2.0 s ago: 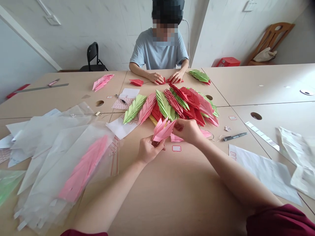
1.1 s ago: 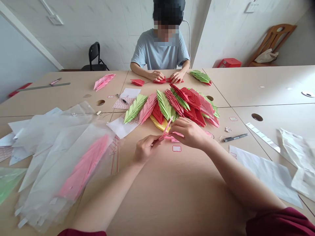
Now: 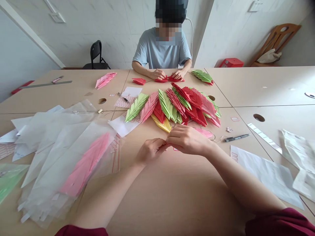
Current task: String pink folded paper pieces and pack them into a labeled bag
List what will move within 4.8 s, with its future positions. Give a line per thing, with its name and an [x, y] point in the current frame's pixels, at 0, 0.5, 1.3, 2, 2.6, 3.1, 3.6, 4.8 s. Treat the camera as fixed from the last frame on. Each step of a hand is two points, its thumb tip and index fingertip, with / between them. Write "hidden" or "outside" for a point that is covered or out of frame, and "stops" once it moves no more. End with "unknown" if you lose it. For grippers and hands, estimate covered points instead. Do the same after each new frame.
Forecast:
small stack of pink folded paper: [166, 145] [169, 141] [170, 133] [167, 132] [166, 133] [173, 124] [169, 133] [173, 136]
left hand: [168, 145]/[166, 148] [167, 146]/[169, 149] [163, 141]/[164, 134] [162, 137]/[163, 136] [164, 136]/[165, 136] [159, 136]/[159, 128] [164, 142]/[162, 143] [164, 143]/[162, 146]
right hand: [170, 142]/[170, 145] [174, 142]/[171, 144] [183, 132]/[181, 135] [180, 133]/[178, 135] [174, 133]/[175, 139] [190, 124]/[188, 127] [173, 139]/[170, 135] [189, 134]/[186, 136]

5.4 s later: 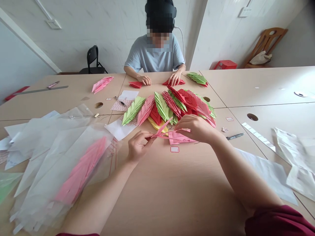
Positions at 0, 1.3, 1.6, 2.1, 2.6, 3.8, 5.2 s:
small stack of pink folded paper: [161, 132] [164, 144] [165, 140] [165, 137] [167, 145] [159, 132] [161, 137]
left hand: [155, 139]/[155, 138] [162, 146]/[164, 146] [162, 145]/[164, 145] [159, 143]/[160, 143] [161, 146]/[164, 144] [157, 141]/[156, 140] [160, 145]/[157, 149]
right hand: [178, 132]/[175, 132] [167, 144]/[166, 145] [172, 139]/[170, 140] [170, 139]/[168, 138] [166, 143]/[166, 145] [172, 132]/[173, 127] [168, 142]/[165, 138]

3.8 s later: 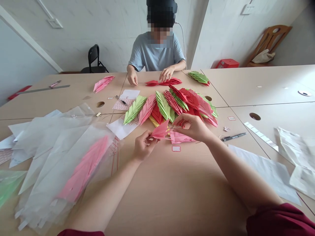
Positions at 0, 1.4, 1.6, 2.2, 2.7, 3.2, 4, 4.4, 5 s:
small stack of pink folded paper: [160, 131] [162, 136] [165, 137] [166, 134] [166, 138] [164, 142] [166, 144] [165, 142] [163, 136]
left hand: [159, 140]/[157, 139] [162, 144]/[158, 148] [163, 144]/[161, 147] [160, 142]/[159, 144] [162, 142]/[162, 141] [162, 144]/[164, 146] [162, 142]/[162, 143] stops
right hand: [174, 131]/[174, 126] [169, 141]/[166, 137] [167, 143]/[165, 143] [178, 128]/[174, 125] [172, 138]/[170, 138] [167, 143]/[168, 145] [168, 141]/[169, 143] [171, 137]/[170, 139] [172, 134]/[172, 134]

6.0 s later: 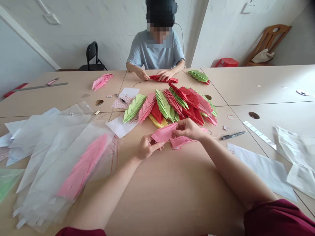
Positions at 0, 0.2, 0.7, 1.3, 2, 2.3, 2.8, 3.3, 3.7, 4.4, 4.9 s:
small stack of pink folded paper: [164, 134] [163, 134] [162, 134] [159, 134] [161, 141] [163, 144] [164, 138] [165, 135] [164, 139] [162, 136] [165, 142]
left hand: [164, 144]/[162, 146] [164, 144]/[163, 146] [163, 137]/[164, 135] [158, 134]/[159, 132] [158, 135]/[157, 143] [160, 136]/[155, 146] [163, 139]/[156, 144] [161, 138]/[161, 139] [158, 137]/[154, 146] [160, 138]/[158, 138] [163, 144]/[166, 143]
right hand: [172, 133]/[173, 135] [174, 130]/[175, 132] [165, 142]/[166, 142] [173, 132]/[172, 134] [162, 139]/[165, 141] [162, 138]/[166, 140] [164, 144]/[172, 144] [165, 138]/[172, 139] [166, 140]/[174, 141] [170, 134]/[168, 134] [168, 142]/[167, 143]

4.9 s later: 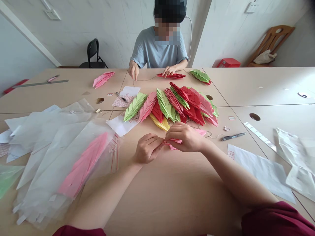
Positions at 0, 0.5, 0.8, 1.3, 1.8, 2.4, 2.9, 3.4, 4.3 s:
small stack of pink folded paper: [165, 142] [164, 135] [163, 131] [157, 142] [156, 145] [155, 145] [148, 140] stops
strung pink folded paper pieces: [192, 136] [192, 136] [192, 136] [177, 139] [185, 141] [189, 143] [185, 145] [190, 141] [185, 136]
left hand: [163, 144]/[167, 142] [162, 140]/[161, 140] [159, 136]/[158, 136] [145, 140]/[154, 133] [152, 148]/[158, 135] [153, 145]/[157, 137] [177, 150]/[175, 138] [172, 144]/[172, 145] [169, 142]/[166, 144]
right hand: [169, 141]/[168, 143] [180, 128]/[177, 131] [175, 137]/[170, 120] [174, 147]/[169, 134] [177, 149]/[172, 139] [177, 152]/[172, 139] [186, 148]/[180, 136] [217, 146]/[215, 130] [200, 137]/[197, 140]

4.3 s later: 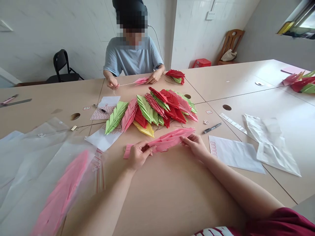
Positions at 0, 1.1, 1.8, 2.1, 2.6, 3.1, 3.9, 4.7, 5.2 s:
strung pink folded paper pieces: [170, 139] [165, 139] [162, 145] [162, 146] [161, 146] [161, 147] [161, 142] [159, 147] [159, 146]
left hand: [156, 148]/[153, 151] [153, 146]/[153, 144] [154, 149]/[156, 148] stops
right hand: [182, 137]/[181, 140] [189, 135]/[187, 134] [159, 147]/[157, 148] [160, 145]/[159, 147] [160, 145]/[160, 148] [159, 147]/[159, 149] [164, 146]/[161, 139] [158, 146]/[158, 149] [159, 146]/[158, 147]

